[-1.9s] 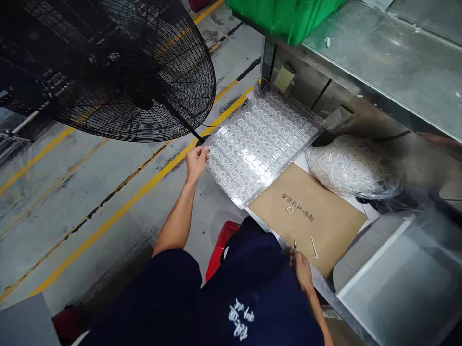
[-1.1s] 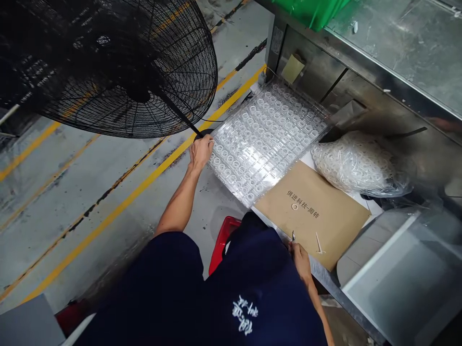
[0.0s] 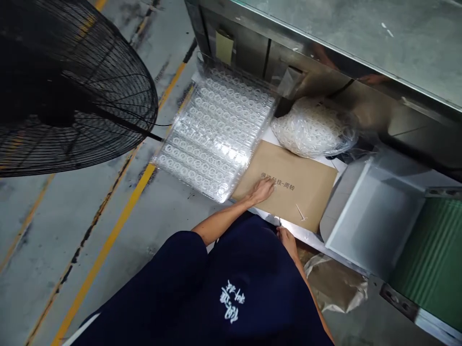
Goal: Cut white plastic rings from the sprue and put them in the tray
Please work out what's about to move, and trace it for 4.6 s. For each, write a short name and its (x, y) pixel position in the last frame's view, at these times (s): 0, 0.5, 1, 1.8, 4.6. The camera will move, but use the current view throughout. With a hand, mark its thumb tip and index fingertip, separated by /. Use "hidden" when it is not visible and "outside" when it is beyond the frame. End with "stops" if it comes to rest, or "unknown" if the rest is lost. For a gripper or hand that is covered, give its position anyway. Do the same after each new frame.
left hand: (271, 187)/(272, 186) (226, 167)/(228, 166) (229, 166)/(231, 167) (234, 167)/(235, 161) (461, 325)/(408, 288)
right hand: (280, 227)/(275, 231) (279, 221)/(276, 226) (278, 223)/(274, 228) (283, 221)/(282, 224) unknown

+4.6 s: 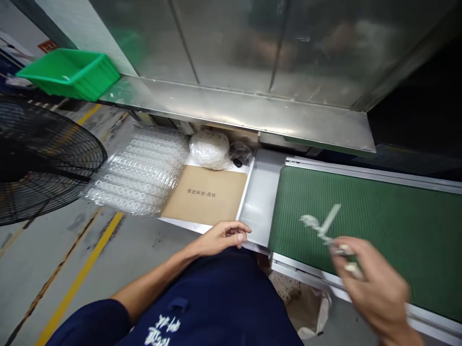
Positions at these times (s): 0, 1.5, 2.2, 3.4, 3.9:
left hand: (245, 238)/(248, 235) (153, 220)/(149, 209) (152, 223)/(147, 211) (151, 222)/(148, 209) (155, 219)/(152, 206)

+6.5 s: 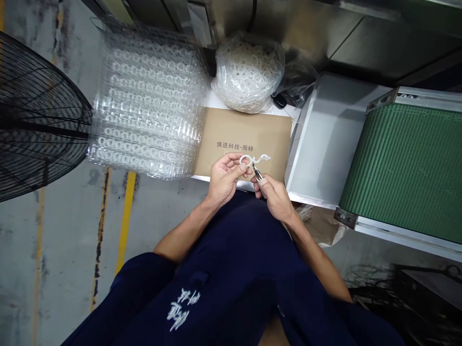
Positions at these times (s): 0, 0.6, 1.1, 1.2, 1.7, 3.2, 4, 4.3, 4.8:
small cutting pliers: (258, 175) (259, 177) (257, 175) (254, 169) (258, 168) (255, 159) stops
white plastic sprue: (261, 159) (266, 164) (263, 163) (266, 157) (283, 138) (310, 225) hidden hidden hidden
white plastic ring: (245, 161) (246, 166) (246, 165) (244, 162) (228, 166) (218, 164) (201, 176) (187, 171) (183, 140)
left hand: (249, 166)/(245, 158) (247, 171)/(245, 161) (248, 168)/(245, 159) (248, 164)/(244, 158) (229, 164)/(228, 163) (219, 165)/(219, 159) (203, 178)/(205, 172) (183, 173)/(189, 167) (170, 176)/(183, 171)
right hand: (260, 178)/(253, 186) (261, 181)/(258, 193) (258, 177)/(252, 185) (256, 171)/(250, 180) (258, 172)/(260, 169) (308, 231)/(310, 229) (206, 183)/(195, 174) (192, 174)/(185, 169) (181, 142)/(182, 136)

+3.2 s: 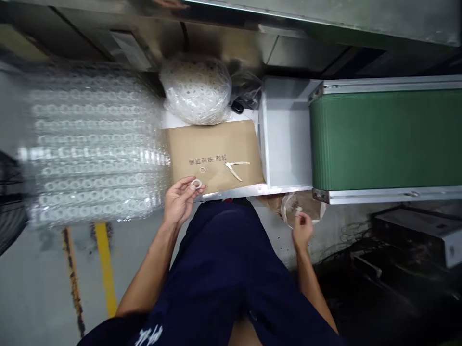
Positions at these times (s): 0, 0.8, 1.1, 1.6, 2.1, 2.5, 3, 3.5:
white plastic ring: (203, 169) (203, 169) (203, 169) (203, 169) (203, 169) (203, 169) (203, 169) (182, 154)
white plastic ring: (196, 184) (182, 202) (165, 202) (152, 169) hidden hidden hidden hidden
left hand: (198, 185)/(197, 179) (185, 204)/(185, 196) (162, 205)/(167, 196) (148, 213)/(162, 202) (152, 210)/(163, 201) (157, 212)/(164, 202) (177, 204)/(182, 198) (180, 210)/(184, 202)
right hand: (299, 217)/(300, 215) (189, 207)/(175, 202) (172, 203)/(162, 200) (151, 172)/(150, 166) (148, 166)/(156, 166) (149, 161)/(153, 160) (225, 171)/(226, 164) (184, 152)/(184, 151)

